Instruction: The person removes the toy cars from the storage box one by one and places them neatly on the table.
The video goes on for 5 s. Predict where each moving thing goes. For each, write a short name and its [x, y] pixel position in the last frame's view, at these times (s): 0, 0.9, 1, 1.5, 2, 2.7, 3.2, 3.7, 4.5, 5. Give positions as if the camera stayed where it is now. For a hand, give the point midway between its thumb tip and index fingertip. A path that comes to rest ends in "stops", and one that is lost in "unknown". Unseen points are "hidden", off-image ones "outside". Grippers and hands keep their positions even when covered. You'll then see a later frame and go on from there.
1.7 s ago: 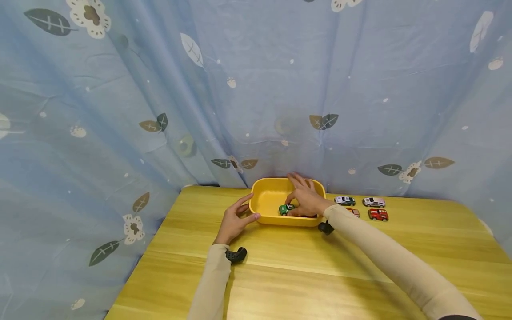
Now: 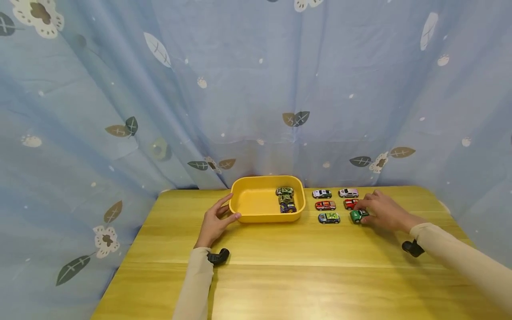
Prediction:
dark green camouflage toy car: [284, 191] [284, 191] [284, 191] [284, 191] [284, 191] [284, 191] [284, 190] [283, 192] [287, 176] [319, 173]
right hand: [355, 216] [352, 218] [352, 216] [317, 187] [287, 184] [285, 186] [288, 193] [286, 194] [292, 176] [326, 172]

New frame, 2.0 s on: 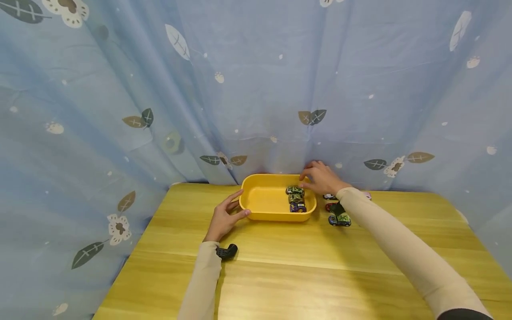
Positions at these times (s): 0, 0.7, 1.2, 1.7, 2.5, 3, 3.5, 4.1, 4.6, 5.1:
dark green camouflage toy car: [294, 190] [294, 190] [294, 190] [294, 191] [299, 176] [333, 174] [378, 187] [390, 198] stops
right hand: [298, 184] [295, 185] [298, 192] [296, 194] [303, 176] [339, 174] [383, 187] [394, 198] [392, 196] [391, 180]

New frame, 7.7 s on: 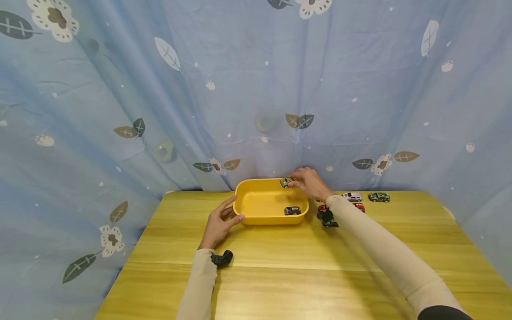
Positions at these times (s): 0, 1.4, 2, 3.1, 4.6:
olive green toy car: [287, 182] [377, 197] [381, 204] stops
right hand: [285, 183] [372, 196] [375, 203] [359, 189] [291, 208]

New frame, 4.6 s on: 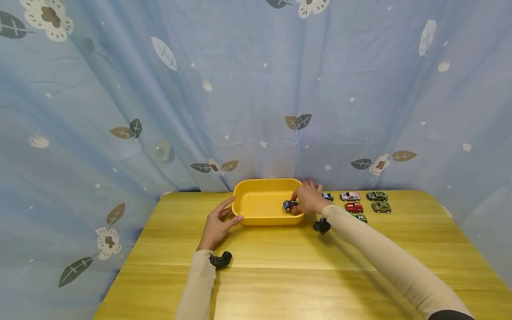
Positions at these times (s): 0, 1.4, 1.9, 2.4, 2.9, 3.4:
dark blue toy car: [290, 205] [384, 205] [388, 217] stops
right hand: [289, 208] [383, 206] [387, 217] [386, 220] [386, 220] [392, 211]

